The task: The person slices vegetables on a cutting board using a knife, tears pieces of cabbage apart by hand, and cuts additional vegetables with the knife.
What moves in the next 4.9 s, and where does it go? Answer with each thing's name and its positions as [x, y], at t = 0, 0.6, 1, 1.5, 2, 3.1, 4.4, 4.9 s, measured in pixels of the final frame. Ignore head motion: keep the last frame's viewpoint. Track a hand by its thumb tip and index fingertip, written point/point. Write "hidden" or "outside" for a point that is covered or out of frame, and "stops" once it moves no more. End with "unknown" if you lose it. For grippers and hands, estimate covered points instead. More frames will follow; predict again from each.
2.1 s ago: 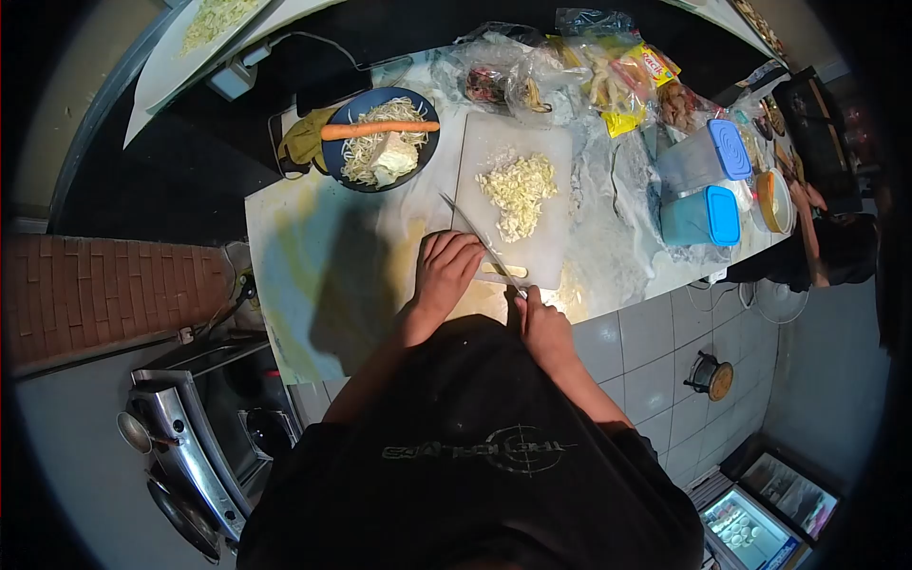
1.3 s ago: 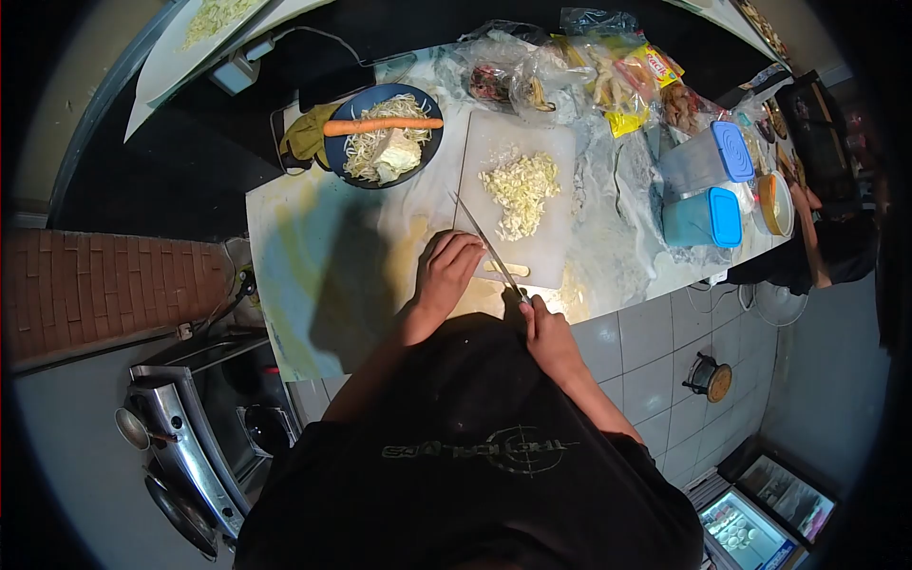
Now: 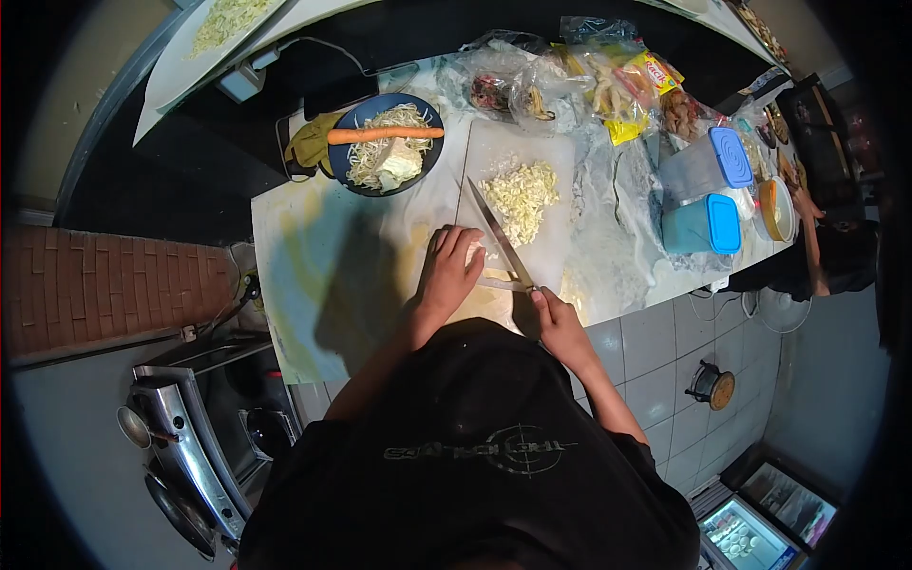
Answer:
kitchen knife with black handle: [506, 245] [516, 243] [545, 240] [513, 259] [508, 258] [505, 251] [504, 264] [519, 257]
small pale cabbage piece: [475, 252] [483, 245] [491, 240] [481, 250] [474, 252] [473, 254] [473, 259] [476, 247]
left hand: [480, 248]/[478, 237] [488, 239]/[486, 220] [500, 243]/[498, 231] [483, 227]/[480, 222] [476, 225]/[472, 221] [472, 227]/[473, 224] [471, 242]/[465, 227] [474, 255]/[475, 238]
right hand: [535, 289]/[535, 301] [541, 282]/[535, 313] [566, 281]/[556, 310] [538, 302]/[531, 316] [534, 303]/[532, 311] [528, 295]/[538, 303] [532, 305]/[538, 313] [540, 300]/[543, 307]

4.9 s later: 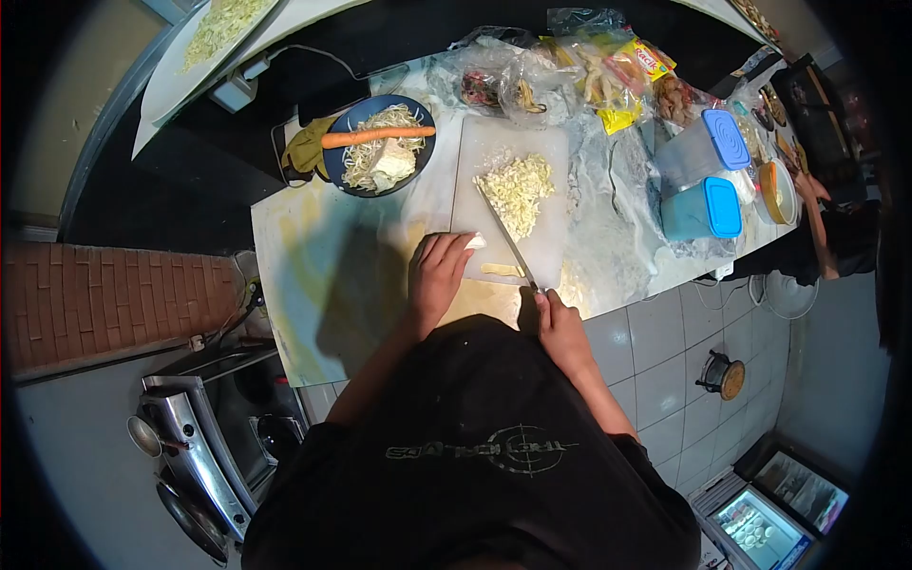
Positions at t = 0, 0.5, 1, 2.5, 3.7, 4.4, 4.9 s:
kitchen knife with black handle: [516, 251] [500, 251] [496, 247] [484, 250] [514, 251] stops
left hand: [471, 250]/[471, 233] [468, 249]/[468, 237] [471, 251]/[471, 239] [469, 248]/[466, 235] [483, 237]/[483, 230] stops
right hand: [539, 292]/[544, 300] [531, 300]/[535, 309] [533, 296]/[535, 301] [520, 297]/[533, 301] [537, 299]/[540, 310] [524, 301]/[531, 311] [533, 301]/[540, 312]

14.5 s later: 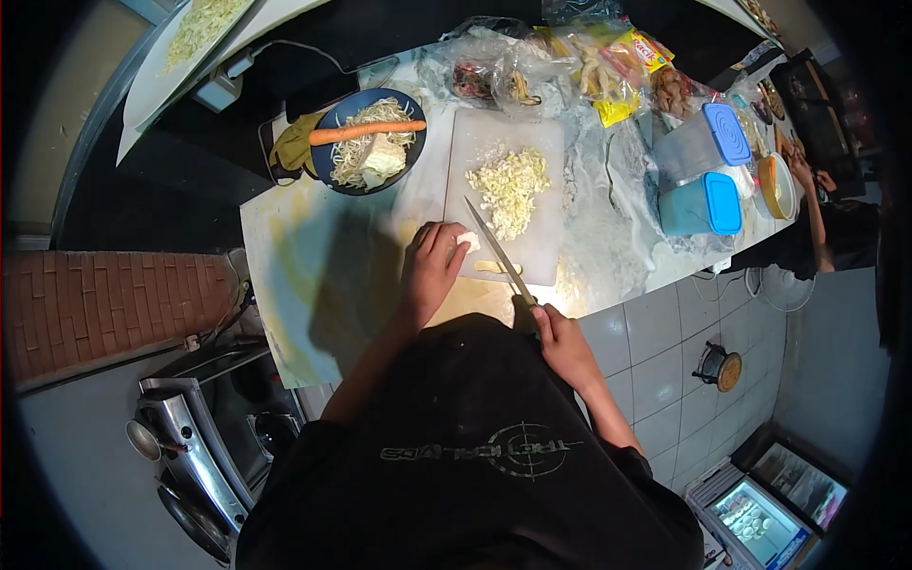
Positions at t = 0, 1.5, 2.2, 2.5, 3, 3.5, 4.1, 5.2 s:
kitchen knife with black handle: [504, 259] [494, 263] [511, 256] [500, 258] [487, 248] [515, 247] [510, 257] [499, 247]
left hand: [465, 243]/[461, 235] [461, 242]/[460, 232] [473, 234]/[468, 210] [467, 236]/[453, 214] [460, 234]/[452, 218] [469, 233]/[462, 212] [472, 231]/[469, 224] [471, 233]/[468, 231]
right hand: [537, 305]/[542, 319] [527, 308]/[538, 310] [543, 302]/[549, 316] [533, 301]/[537, 309] [520, 288]/[532, 296] [542, 294]/[546, 310] [537, 302]/[542, 319] [527, 292]/[531, 303]

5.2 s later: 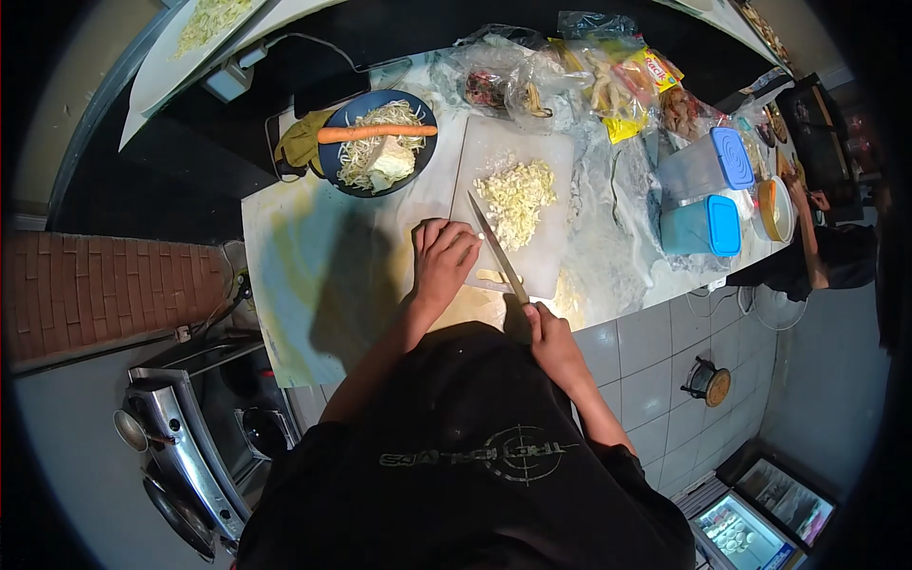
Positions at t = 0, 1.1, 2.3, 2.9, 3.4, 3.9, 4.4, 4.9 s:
small pale cabbage piece: [475, 239] [470, 246] [471, 244] [470, 243] [467, 245] [465, 243] [452, 237] [456, 240]
left hand: [477, 242]/[474, 240] [477, 241]/[476, 239] [476, 242]/[475, 240] [477, 240]/[473, 238] [477, 241]/[473, 238] [477, 240]/[472, 235] [464, 233]/[459, 224] [456, 246]/[454, 225]

